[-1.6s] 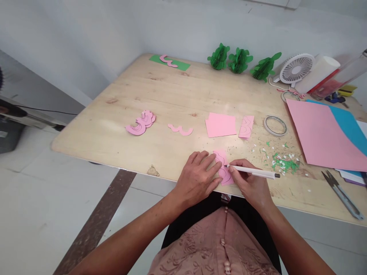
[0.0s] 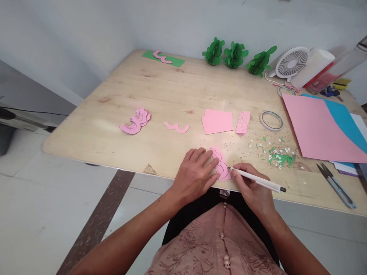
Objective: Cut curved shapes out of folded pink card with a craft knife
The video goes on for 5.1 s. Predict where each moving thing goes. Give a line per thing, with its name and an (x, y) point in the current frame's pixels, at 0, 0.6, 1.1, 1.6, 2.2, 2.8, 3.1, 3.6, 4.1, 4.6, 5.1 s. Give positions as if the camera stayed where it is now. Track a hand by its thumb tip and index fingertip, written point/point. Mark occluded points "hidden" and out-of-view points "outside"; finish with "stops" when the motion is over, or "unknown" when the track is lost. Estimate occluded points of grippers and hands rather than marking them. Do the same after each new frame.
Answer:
white pen with dark tip: (257, 180) (256, 188) (252, 195) (250, 199) (249, 202) (268, 199) (258, 191) (253, 192) (252, 192) (254, 193) (257, 191)
right hand: (234, 171)/(233, 172) (235, 175)/(232, 175) (234, 180)/(230, 179) (233, 181)/(229, 179) (232, 183)/(230, 181) (240, 182)/(239, 182) (231, 183)/(229, 184) (228, 184)/(225, 184) (228, 184)/(225, 183) (230, 183)/(227, 183) (232, 181)/(230, 182)

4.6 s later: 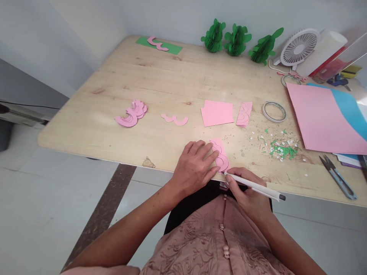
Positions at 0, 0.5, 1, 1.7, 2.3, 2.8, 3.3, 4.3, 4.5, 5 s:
white pen with dark tip: (254, 186) (258, 184) (261, 182) (267, 183) (242, 190) (243, 190) (252, 174) (246, 164) stops
right hand: (230, 176)/(227, 176) (232, 174)/(230, 175) (235, 172)/(233, 172) (241, 169)/(239, 163) (231, 172)/(225, 161) (232, 174)/(225, 163) (230, 164)/(224, 158) (225, 160)/(222, 161) stops

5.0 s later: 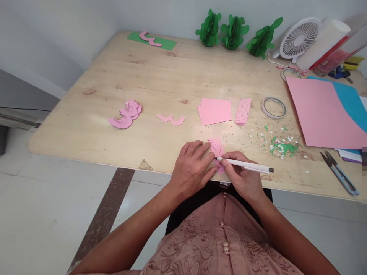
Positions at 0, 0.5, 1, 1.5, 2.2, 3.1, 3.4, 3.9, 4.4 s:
white pen with dark tip: (244, 164) (245, 165) (245, 166) (247, 166) (250, 167) (253, 172) (255, 174) (260, 179) (245, 185)
right hand: (224, 161)/(221, 160) (224, 161)/(222, 161) (223, 161)/(222, 161) (225, 161)/(223, 162) (229, 163)/(226, 162) (232, 164)/(229, 166) (232, 166)/(230, 167) (236, 166)/(232, 161) (230, 169)/(224, 163)

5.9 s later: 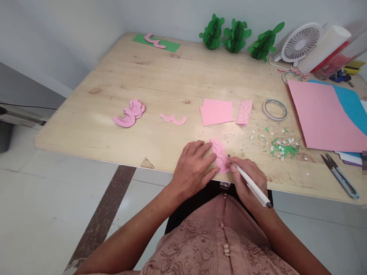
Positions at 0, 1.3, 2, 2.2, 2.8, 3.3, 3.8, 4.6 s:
white pen with dark tip: (250, 182) (250, 164) (248, 161) (247, 159) (246, 157) (246, 156) (247, 156) (252, 155)
right hand: (232, 169)/(227, 162) (228, 162)/(227, 168) (227, 161)/(225, 167) (227, 161)/(225, 166) (225, 160)/(224, 165) (226, 160)/(225, 165) (226, 160)/(225, 165) (231, 158)/(230, 162)

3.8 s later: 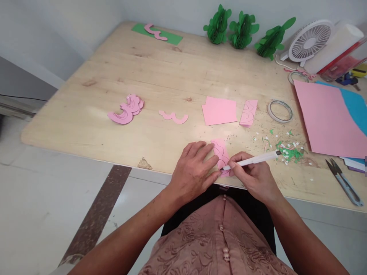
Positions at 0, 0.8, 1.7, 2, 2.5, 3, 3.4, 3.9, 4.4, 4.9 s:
white pen with dark tip: (251, 160) (257, 159) (258, 159) (258, 162) (256, 163) (249, 164) (259, 172) (245, 187) stops
right hand: (229, 163)/(228, 169) (234, 162)/(233, 165) (235, 159)/(234, 164) (234, 161)/(233, 166) (233, 164)/(232, 169) (227, 166)/(225, 170) (234, 166)/(229, 158) (230, 169)/(224, 161) stops

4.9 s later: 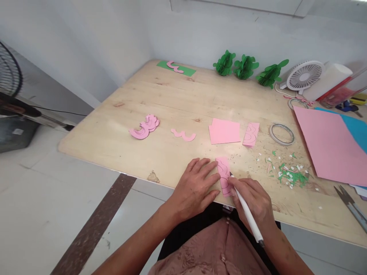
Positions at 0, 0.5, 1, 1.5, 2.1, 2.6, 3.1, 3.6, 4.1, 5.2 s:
white pen with dark tip: (247, 209) (247, 210) (247, 210) (247, 210) (247, 210) (248, 210) (248, 210) (252, 184) (244, 178) (248, 184)
left hand: (217, 190)/(220, 181) (213, 193)/(218, 179) (209, 189)/(212, 178) (212, 195)/(221, 179) stops
right hand: (235, 190)/(226, 179) (235, 189)/(226, 181) (234, 189)/(226, 181) (234, 189)/(227, 180) (233, 189)/(228, 180) (234, 188)/(228, 181) (234, 190)/(226, 180) (233, 176)/(227, 170) (227, 171)/(223, 169) (231, 175)/(227, 173)

